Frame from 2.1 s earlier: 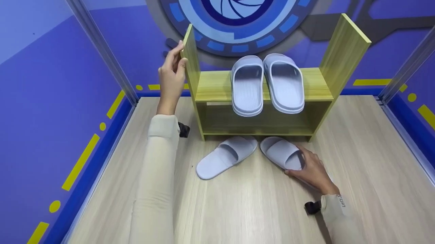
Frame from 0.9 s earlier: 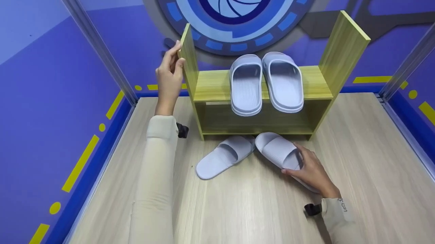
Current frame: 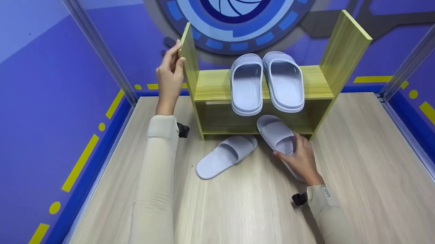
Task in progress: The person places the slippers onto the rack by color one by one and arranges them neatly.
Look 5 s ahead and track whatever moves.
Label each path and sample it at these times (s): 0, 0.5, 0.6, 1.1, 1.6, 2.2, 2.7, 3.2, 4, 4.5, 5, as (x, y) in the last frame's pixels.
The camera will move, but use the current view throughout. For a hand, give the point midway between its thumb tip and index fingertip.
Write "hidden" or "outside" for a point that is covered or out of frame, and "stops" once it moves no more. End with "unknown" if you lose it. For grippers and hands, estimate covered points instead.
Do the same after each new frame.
light purple slipper: (283, 142) (278, 136) (278, 134) (277, 130) (277, 127) (276, 128) (275, 127) (275, 128) (274, 124) (271, 121) (271, 121)
right hand: (287, 145) (282, 139) (282, 137) (281, 133) (280, 129) (280, 128) (279, 126) (278, 127) (277, 123) (274, 120) (273, 121)

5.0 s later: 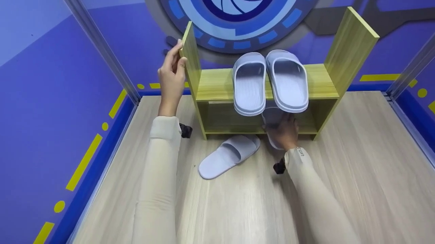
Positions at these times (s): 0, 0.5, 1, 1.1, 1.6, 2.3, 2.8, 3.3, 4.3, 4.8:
left hand: (188, 53) (187, 53) (187, 64) (189, 72) (208, 117) (227, 147) (233, 151) (236, 153) stops
right hand: (277, 120) (277, 119) (282, 121) (283, 121) (293, 126) (336, 91) (376, 52) (374, 44) (369, 40) (369, 41)

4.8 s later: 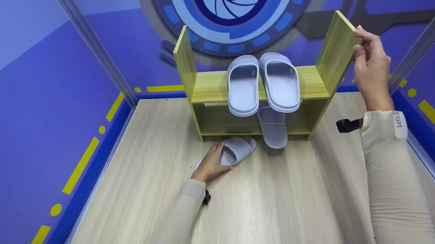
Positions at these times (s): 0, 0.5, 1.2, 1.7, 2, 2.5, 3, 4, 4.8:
light purple slipper: (226, 157) (226, 157) (226, 158) (225, 157) (226, 154) (228, 146) (231, 140) (236, 133) (240, 129)
left hand: (231, 156) (231, 158) (231, 159) (230, 158) (232, 155) (232, 146) (234, 141) (236, 134) (241, 128)

